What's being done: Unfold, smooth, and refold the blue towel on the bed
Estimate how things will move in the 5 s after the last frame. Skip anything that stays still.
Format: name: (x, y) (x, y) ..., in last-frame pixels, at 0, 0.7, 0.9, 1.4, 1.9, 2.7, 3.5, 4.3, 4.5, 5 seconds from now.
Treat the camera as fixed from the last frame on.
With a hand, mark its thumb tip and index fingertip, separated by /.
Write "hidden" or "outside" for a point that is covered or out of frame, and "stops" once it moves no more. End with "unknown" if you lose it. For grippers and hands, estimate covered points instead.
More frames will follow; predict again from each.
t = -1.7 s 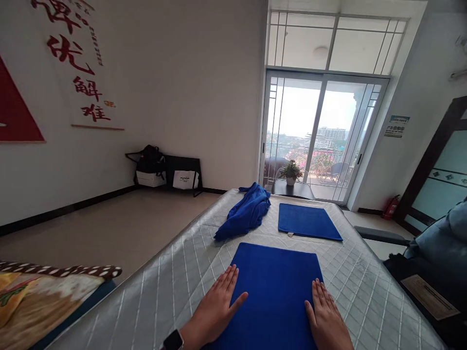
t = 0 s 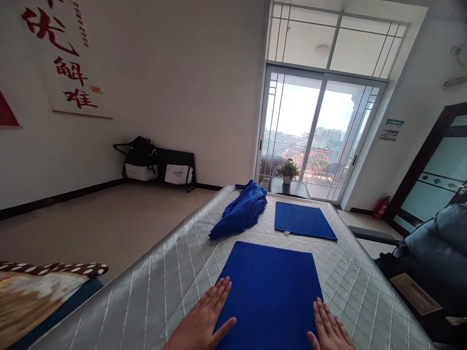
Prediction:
left hand: (231, 323)/(232, 284) (307, 298)/(306, 271) (308, 288)/(305, 267) (249, 264)/(243, 247) (250, 264)/(243, 248) (254, 258)/(245, 246) (273, 256)/(268, 246) (255, 252)/(247, 241) stops

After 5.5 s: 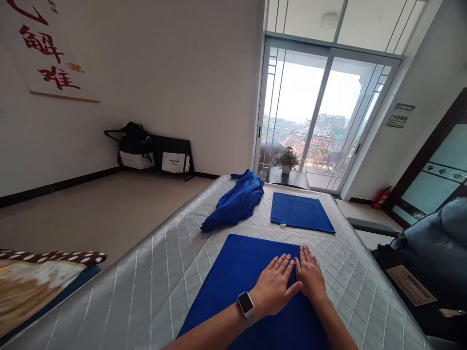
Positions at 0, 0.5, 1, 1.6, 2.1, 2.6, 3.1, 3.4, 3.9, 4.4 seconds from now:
left hand: (296, 282)/(293, 259) (249, 260)/(245, 242) (238, 260)/(234, 241) (238, 260)/(233, 241) (237, 260)/(233, 241) (300, 302)/(301, 270) (246, 266)/(243, 245) (243, 266)/(238, 244) stops
right hand: (298, 264)/(299, 250) (297, 261)/(301, 248) (297, 261)/(301, 248) (295, 268)/(300, 254) (294, 273)/(300, 258) (298, 278)/(296, 261) (296, 273)/(301, 258) (296, 273)/(301, 258) (295, 273)/(300, 258) (295, 299)/(303, 278)

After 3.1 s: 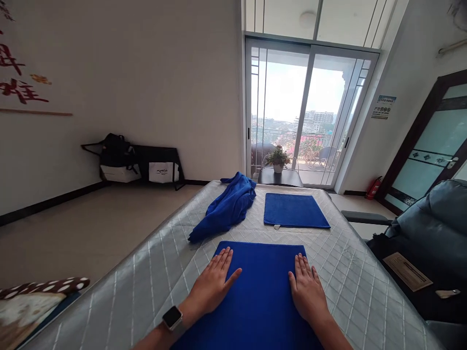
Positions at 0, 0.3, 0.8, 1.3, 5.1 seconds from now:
right hand: (292, 274)/(296, 258) (292, 274)/(297, 258) (291, 275)/(296, 258) (293, 302)/(300, 279) unknown

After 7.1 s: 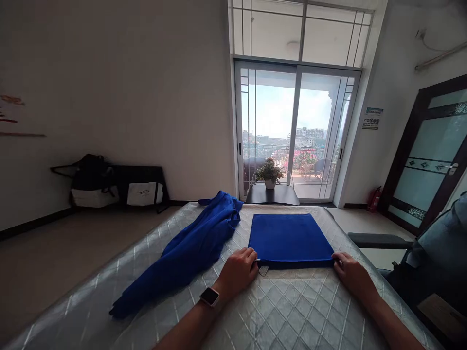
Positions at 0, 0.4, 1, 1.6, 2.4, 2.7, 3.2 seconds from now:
left hand: (254, 261)/(257, 261) (253, 266)/(257, 264) (263, 263)/(270, 251) (251, 267)/(255, 267) (262, 274)/(260, 270) (266, 282)/(264, 280) (214, 249)/(208, 245)
right hand: (337, 260)/(330, 256) (338, 264)/(332, 259) (327, 263)/(320, 250) (324, 266)/(320, 251) stops

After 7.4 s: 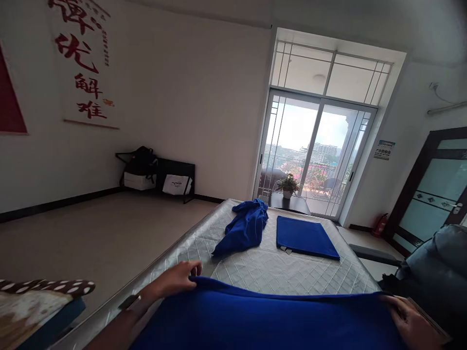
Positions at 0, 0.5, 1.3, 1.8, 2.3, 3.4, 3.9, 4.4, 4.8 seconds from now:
blue towel: (277, 326) (263, 298) (271, 298) (273, 302) stops
left hand: (194, 285)/(200, 279) (203, 259)/(206, 264) (213, 266)/(213, 263) (214, 289)/(213, 271) (224, 275)/(224, 260) (219, 274)/(218, 260) stops

